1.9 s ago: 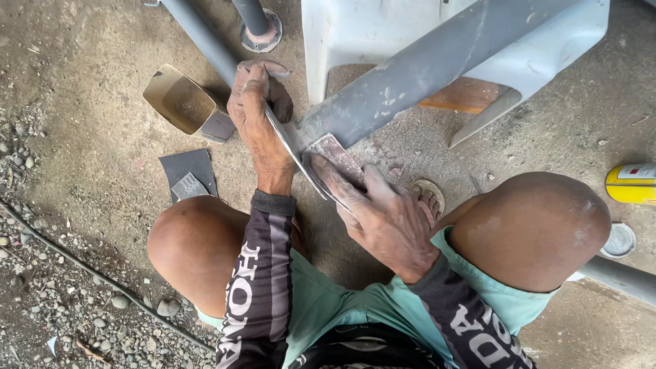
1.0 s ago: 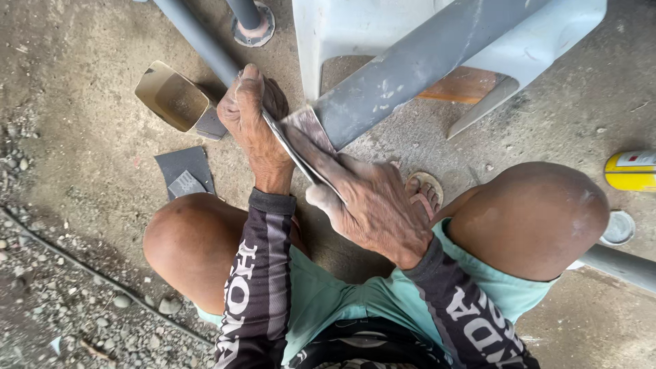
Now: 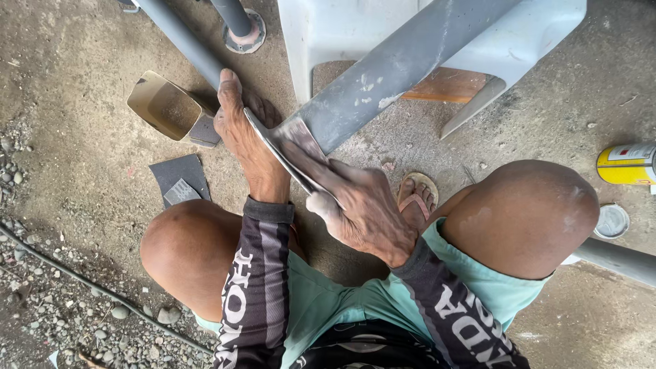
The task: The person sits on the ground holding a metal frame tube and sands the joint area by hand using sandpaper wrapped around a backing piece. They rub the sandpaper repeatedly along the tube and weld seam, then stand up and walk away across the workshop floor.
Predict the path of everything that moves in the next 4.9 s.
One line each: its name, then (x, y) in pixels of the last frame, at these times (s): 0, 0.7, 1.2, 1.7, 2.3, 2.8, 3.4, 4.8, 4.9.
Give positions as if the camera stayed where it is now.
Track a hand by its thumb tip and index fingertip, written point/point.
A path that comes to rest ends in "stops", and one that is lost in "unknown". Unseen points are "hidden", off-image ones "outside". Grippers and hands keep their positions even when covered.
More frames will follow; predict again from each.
gray metal tube with round flange: (402, 62) (404, 55) (405, 59) (444, 29) (451, 16) (444, 20) (450, 14) (453, 17) (454, 18)
reddish sandpaper on backing piece: (301, 146) (316, 163) (295, 132) (348, 162) (296, 185) (279, 165) (303, 190) (305, 189) (269, 133)
left hand: (223, 77)/(249, 111) (219, 77)/(256, 111) (225, 80)/(262, 118) (228, 66)/(266, 104) (242, 58)/(281, 103) (245, 55)/(287, 102) (250, 51)/(289, 98) (245, 60)/(284, 102) (245, 64)/(286, 98)
right hand: (314, 199)/(297, 150) (310, 206)/(297, 146) (310, 197)/(301, 147) (365, 199)/(348, 149) (293, 199)/(272, 139) (282, 187)/(265, 126) (299, 200)/(274, 132) (294, 204)/(275, 149) (282, 186)/(264, 124)

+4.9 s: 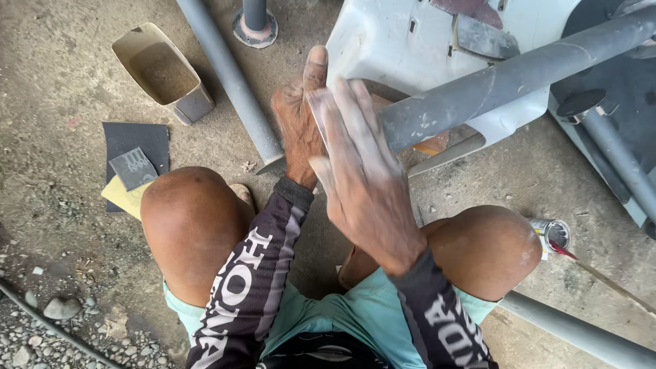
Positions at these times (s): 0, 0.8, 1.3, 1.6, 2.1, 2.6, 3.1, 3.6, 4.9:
gray metal tube with round flange: (492, 87) (491, 86) (471, 95) (439, 103) (428, 103) (428, 100) (450, 101) (445, 98) (458, 110)
reddish sandpaper on backing piece: (328, 125) (314, 108) (389, 208) (390, 200) (358, 141) (357, 133) (369, 160) (368, 141) (367, 129)
left hand: (315, 59)/(327, 100) (319, 63)/(326, 108) (306, 65)/(312, 96) (289, 85)/(284, 87) (303, 86)/(298, 93) (306, 87)/(297, 92) (310, 79)/(306, 110) (297, 79)/(298, 103) (311, 103)/(305, 112)
right hand: (318, 175)/(332, 116) (309, 156)/(319, 89) (403, 229)/(401, 198) (407, 212)/(394, 181) (351, 186)/(336, 160) (352, 183)/(337, 158) (351, 184)/(346, 160) (370, 169)/(353, 134) (360, 178)/(349, 147)

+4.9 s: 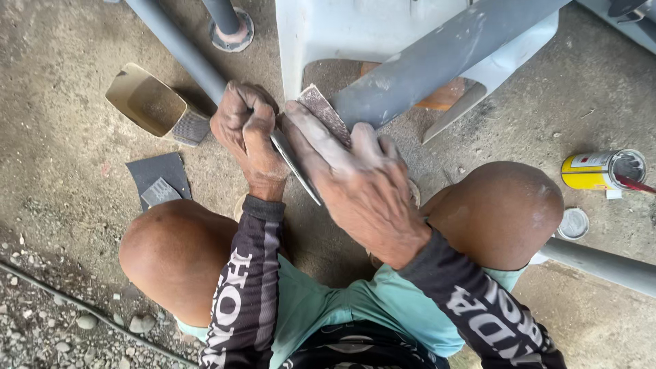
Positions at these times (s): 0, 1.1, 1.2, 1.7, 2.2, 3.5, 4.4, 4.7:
gray metal tube with round flange: (425, 67) (395, 87) (395, 86) (391, 89) (397, 80) (418, 62) (425, 62) (384, 66)
reddish sandpaper on backing piece: (322, 120) (333, 177) (334, 179) (338, 171) (366, 177) (334, 149) (302, 124) (279, 150)
left hand: (260, 107)/(259, 118) (254, 113)/(251, 116) (253, 116)/(252, 117) (248, 110)/(252, 117) (227, 112)/(253, 113) (270, 98)/(246, 81) (260, 109)/(243, 104) (187, 123)/(208, 122)
right hand: (328, 173)/(307, 144) (363, 211)/(311, 184) (359, 216)/(319, 195) (358, 209)/(322, 171) (388, 204)/(366, 163) (332, 187)/(322, 169) (318, 178)/(303, 153) (294, 200)/(271, 175)

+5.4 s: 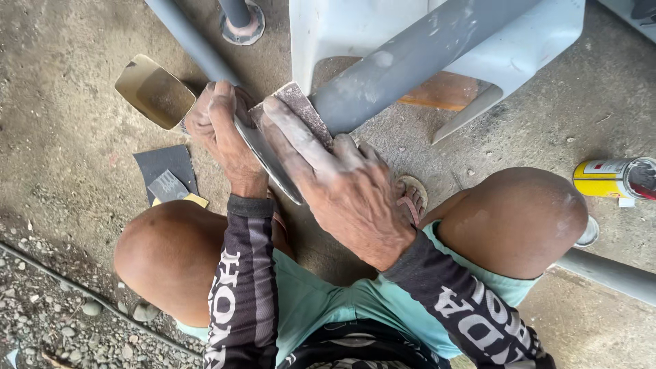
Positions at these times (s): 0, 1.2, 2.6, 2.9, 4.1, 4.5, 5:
gray metal tube with round flange: (405, 59) (414, 65) (440, 53) (425, 59) (437, 48) (441, 53) (443, 59)
reddish sandpaper on backing piece: (295, 118) (320, 153) (336, 99) (322, 146) (324, 136) (314, 127) (319, 153)
left hand: (222, 88)/(237, 123) (245, 86)/(252, 107) (243, 96)/(246, 117) (241, 95)/(248, 115) (229, 96)/(259, 97) (235, 90)/(270, 110) (235, 88)/(269, 116)
right hand: (321, 179)/(300, 151) (317, 188)/(302, 165) (359, 148)/(322, 104) (326, 186)/(306, 156) (352, 177)/(315, 119) (328, 168)/(300, 132) (323, 177)/(287, 138)

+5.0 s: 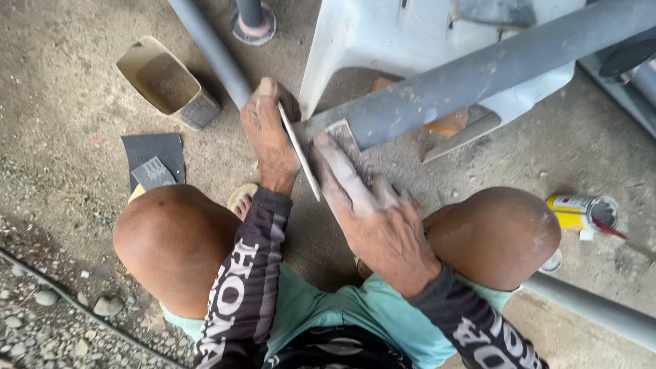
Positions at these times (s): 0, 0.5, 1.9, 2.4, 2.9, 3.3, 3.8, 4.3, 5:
reddish sandpaper on backing piece: (339, 155) (325, 126) (329, 125) (343, 161) (371, 147) (335, 118) (339, 162) (359, 161) (384, 138)
left hand: (261, 84)/(286, 116) (266, 89)/(284, 114) (264, 80)/(278, 116) (271, 85)/(283, 120) (252, 74)/(287, 102) (279, 83)/(290, 107) (292, 101)/(285, 116) (280, 85)/(280, 113) (290, 98)/(291, 105)
right hand: (339, 178)/(312, 137) (346, 170)/(326, 136) (343, 181)/(335, 155) (341, 192)/(324, 174) (374, 187)/(361, 144) (346, 177)/(326, 135) (325, 179)/(313, 144) (351, 189)/(341, 150) (386, 168)/(376, 111)

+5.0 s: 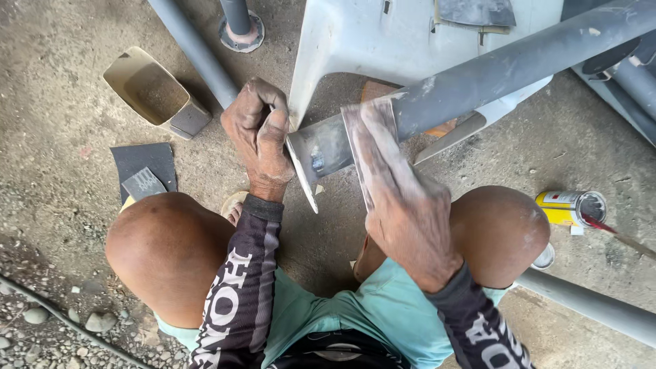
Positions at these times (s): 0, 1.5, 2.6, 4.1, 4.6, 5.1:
gray metal tube with round flange: (446, 94) (409, 74) (415, 76) (418, 84) stops
reddish sandpaper on backing piece: (371, 146) (309, 130) (306, 137) (309, 142) (309, 147) (354, 151)
left hand: (276, 109)/(279, 114) (224, 108)/(253, 117) (227, 144)/(241, 111) (243, 104)/(252, 133) (246, 110)/(255, 132) (239, 105)/(258, 115)
right hand: (375, 174)/(362, 119) (330, 181)/(302, 141) (335, 164)/(302, 124) (330, 180)/(298, 137) (330, 182)/(300, 142) (368, 184)/(351, 140)

